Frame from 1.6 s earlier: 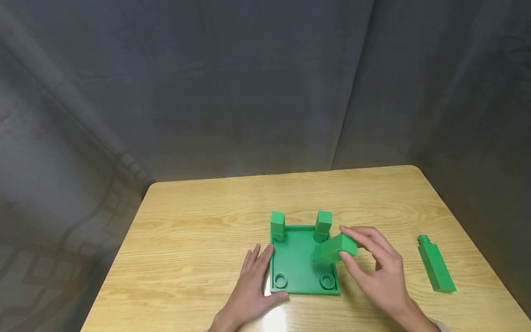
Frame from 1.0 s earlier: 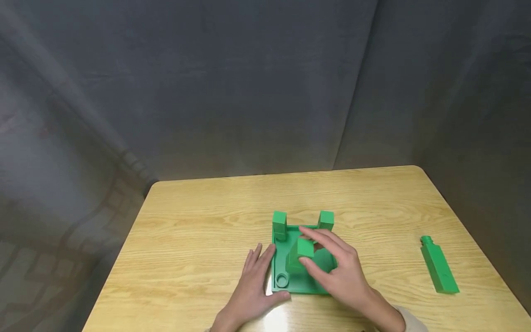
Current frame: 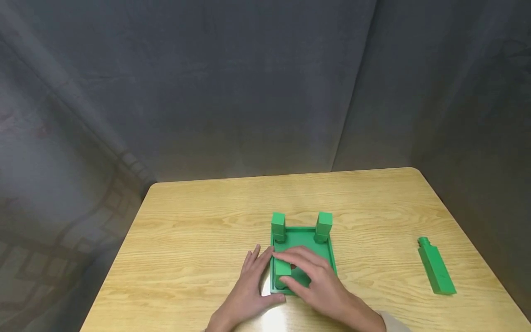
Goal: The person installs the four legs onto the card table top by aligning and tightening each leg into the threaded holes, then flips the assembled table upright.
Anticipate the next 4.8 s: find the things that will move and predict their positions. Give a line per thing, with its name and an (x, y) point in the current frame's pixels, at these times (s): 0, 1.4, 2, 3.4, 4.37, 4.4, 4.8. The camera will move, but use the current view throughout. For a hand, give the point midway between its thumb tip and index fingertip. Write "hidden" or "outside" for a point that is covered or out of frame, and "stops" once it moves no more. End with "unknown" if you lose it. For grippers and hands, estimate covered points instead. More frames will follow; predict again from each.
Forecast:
right hand: (277, 270) (278, 281) (281, 277) (278, 276) (282, 272) (282, 272) (279, 277)

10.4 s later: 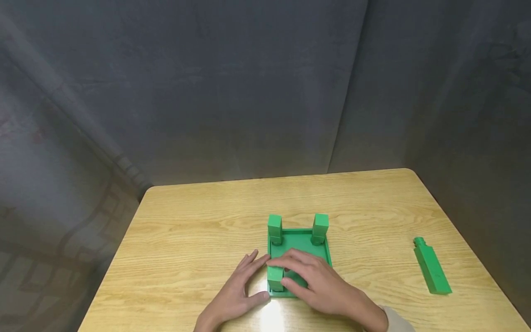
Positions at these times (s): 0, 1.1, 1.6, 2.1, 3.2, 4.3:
green table leg: (431, 267) (431, 267) (431, 267) (430, 265) (430, 261) (350, 257)
right hand: (276, 274) (396, 253) (433, 260) (451, 275) (461, 264) (369, 249)

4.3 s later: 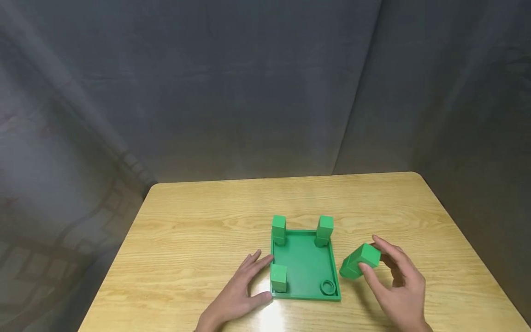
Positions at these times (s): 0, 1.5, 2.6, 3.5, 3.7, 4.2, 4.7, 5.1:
green table leg: (360, 261) (335, 279) stops
right hand: (374, 252) (341, 273) (339, 277) (341, 273) (338, 274) (339, 280) stops

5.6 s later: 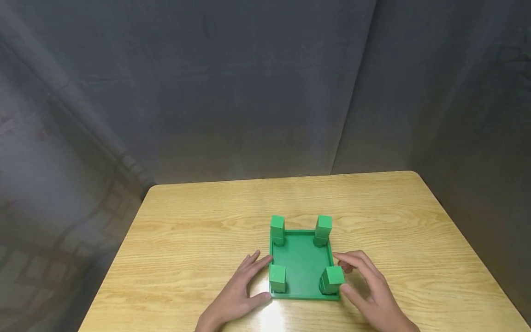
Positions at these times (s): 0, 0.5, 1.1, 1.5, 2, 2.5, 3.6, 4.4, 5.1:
green table leg: (278, 279) (278, 279) (278, 279) (278, 279) (278, 279) (278, 279) (278, 279) (278, 275) (278, 267)
green table leg: (333, 279) (333, 280) (333, 280) (333, 279) (332, 279) (333, 280) (333, 280) (333, 277) (340, 265)
right hand: (341, 271) (340, 273) (337, 279) (338, 282) (338, 281) (338, 275) (334, 282) (332, 284) (345, 283)

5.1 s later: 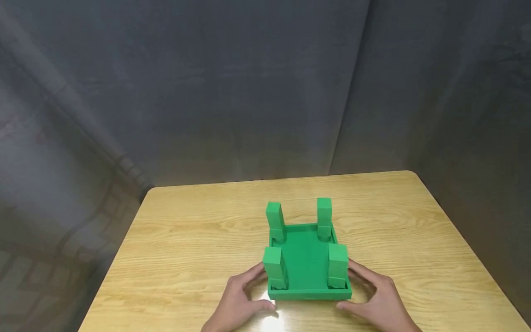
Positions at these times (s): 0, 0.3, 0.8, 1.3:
green table leg: (275, 267) (275, 262) (279, 246) (279, 220)
green table leg: (338, 266) (343, 261) (345, 245) (337, 219)
left hand: (278, 284) (273, 274) (276, 269) (274, 261)
right hand: (343, 284) (352, 275) (357, 271) (368, 263)

